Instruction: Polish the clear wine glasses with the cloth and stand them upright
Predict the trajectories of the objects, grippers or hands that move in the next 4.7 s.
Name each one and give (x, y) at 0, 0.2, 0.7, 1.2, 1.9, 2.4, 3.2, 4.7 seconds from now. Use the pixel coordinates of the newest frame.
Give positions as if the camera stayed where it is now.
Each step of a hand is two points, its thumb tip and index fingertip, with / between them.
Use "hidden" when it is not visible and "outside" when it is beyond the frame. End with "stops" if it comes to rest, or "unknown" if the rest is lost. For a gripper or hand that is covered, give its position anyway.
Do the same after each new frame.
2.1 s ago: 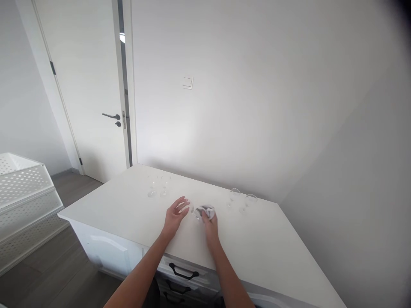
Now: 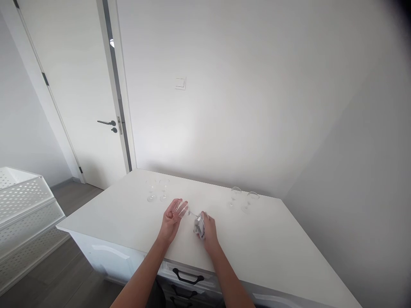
light grey cloth: (200, 228) (198, 233) (190, 234) (226, 236) (269, 238) (279, 243) (272, 249) (208, 205)
clear wine glass: (186, 210) (185, 210) (191, 210) (203, 208) (274, 216) (283, 221) stops
clear wine glass: (163, 187) (163, 187) (163, 187) (163, 187) (163, 187) (163, 187) (174, 192) (188, 208)
left hand: (176, 213)/(178, 200) (180, 211)/(179, 199) (190, 213)/(186, 200) (186, 207)/(185, 200) (183, 206)/(182, 212) unknown
right hand: (203, 210)/(202, 220) (194, 229)/(191, 221) (188, 236)/(186, 224) (197, 233)/(197, 224) (273, 240)/(268, 232) (276, 240)/(275, 240) (267, 244)/(263, 246) (218, 203)/(211, 202)

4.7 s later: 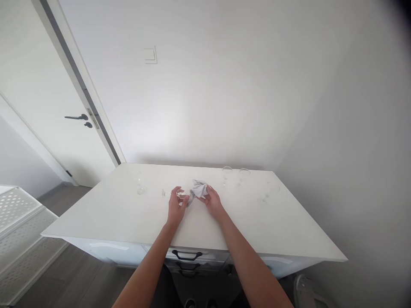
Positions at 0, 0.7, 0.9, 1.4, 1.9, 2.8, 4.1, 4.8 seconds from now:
light grey cloth: (198, 190) (202, 193) (197, 193) (193, 197) (193, 196) (195, 192) (211, 185) (204, 196)
clear wine glass: (179, 196) (179, 197) (181, 195) (186, 195) (187, 195) (186, 193) (204, 190) (198, 193)
left hand: (188, 196)/(182, 189) (186, 195)/(180, 188) (188, 196)/(183, 188) (191, 198)/(188, 189) (192, 202)/(188, 192) (191, 197)/(186, 189) (193, 200)/(192, 205) (192, 198)/(191, 206)
right hand: (209, 186)/(202, 186) (212, 187)/(214, 195) (198, 196)/(199, 195) (196, 203)/(195, 188) (195, 205)/(198, 184) (193, 200)/(195, 187) (214, 186)/(215, 185) (206, 188)/(206, 185)

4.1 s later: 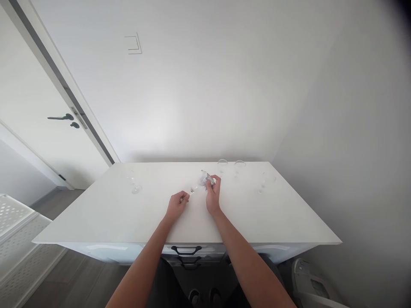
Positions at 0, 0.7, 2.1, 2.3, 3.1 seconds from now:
light grey cloth: (205, 180) (199, 191) (199, 194) (195, 202) hidden
clear wine glass: (198, 185) (193, 188) (196, 194) (193, 194) (187, 200)
left hand: (189, 195)/(188, 201) (187, 194)/(187, 202) (194, 203)/(190, 213) (193, 203)/(190, 212) (188, 199)/(188, 192)
right hand: (209, 180)/(210, 179) (201, 183)/(200, 180) (199, 186)/(201, 184) (191, 191)/(190, 191) unknown

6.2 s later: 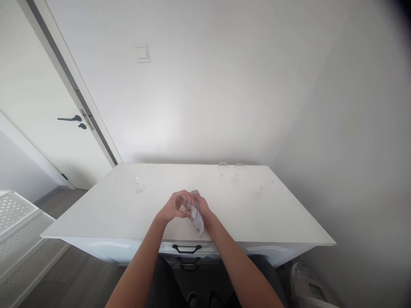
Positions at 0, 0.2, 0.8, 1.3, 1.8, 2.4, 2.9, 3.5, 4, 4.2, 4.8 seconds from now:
light grey cloth: hidden (192, 210) (192, 209) (190, 222) (201, 198) (199, 217) hidden hidden (237, 213) (236, 217) (202, 204)
clear wine glass: (182, 203) (184, 194) (182, 194) (182, 196) (180, 189) (200, 190) (239, 186) stops
clear wine glass: (137, 181) (137, 181) (137, 181) (137, 181) (137, 181) (137, 181) (137, 181) (137, 181) (137, 184) (136, 185) (179, 191)
left hand: (193, 213)/(191, 201) (191, 194)/(186, 192) (187, 192)/(185, 192) (189, 202)/(188, 197) (189, 188)/(182, 184) (210, 189)/(202, 188) (205, 197)/(199, 192) (137, 194)/(134, 195) (147, 186)/(129, 181) (143, 182)/(132, 178) (183, 195)/(181, 185)

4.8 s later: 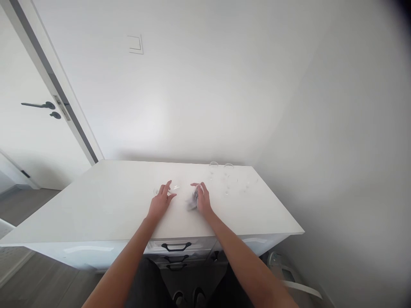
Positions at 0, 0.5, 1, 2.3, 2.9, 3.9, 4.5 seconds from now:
light grey cloth: (193, 201) (191, 195) (184, 183) hidden (175, 190) (185, 184) (184, 185)
clear wine glass: (170, 189) (160, 182) (163, 184) (169, 191) (169, 192) (178, 188) (176, 184)
left hand: (174, 193)/(172, 182) (163, 187)/(154, 178) (165, 188)/(157, 177) (174, 195)/(171, 185) (173, 194)/(171, 186) (175, 194)/(170, 187) (171, 192)/(169, 196)
right hand: (199, 185)/(192, 185) (195, 178)/(191, 183) (192, 182)/(195, 184) unknown

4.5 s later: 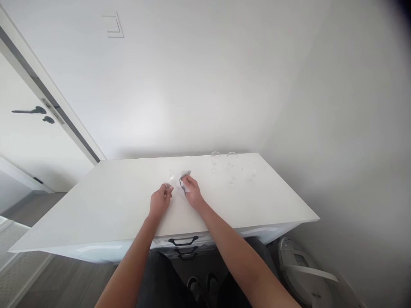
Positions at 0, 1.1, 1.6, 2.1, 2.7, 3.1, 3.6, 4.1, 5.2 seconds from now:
light grey cloth: (184, 181) (186, 190) (177, 193) (173, 189) (169, 197) (167, 196) (177, 190) (177, 198) (171, 201)
clear wine glass: (175, 181) (176, 186) (171, 182) (172, 179) (162, 184) (158, 184) (157, 181) (165, 183) (161, 182)
left hand: (172, 189)/(170, 192) (179, 198)/(178, 201) (171, 190)/(169, 196) (174, 193)/(174, 196) (157, 177)/(167, 176) (158, 178)/(163, 178) (154, 183)/(153, 176) (162, 180)/(166, 176) (166, 181)/(159, 174)
right hand: (185, 179)/(184, 184) (176, 187)/(173, 184) (173, 177)/(170, 173) (168, 181)/(168, 181) (161, 191)/(163, 196) (159, 194)/(165, 197) (180, 174)/(176, 177) (179, 179)/(180, 184) (169, 203)/(165, 196)

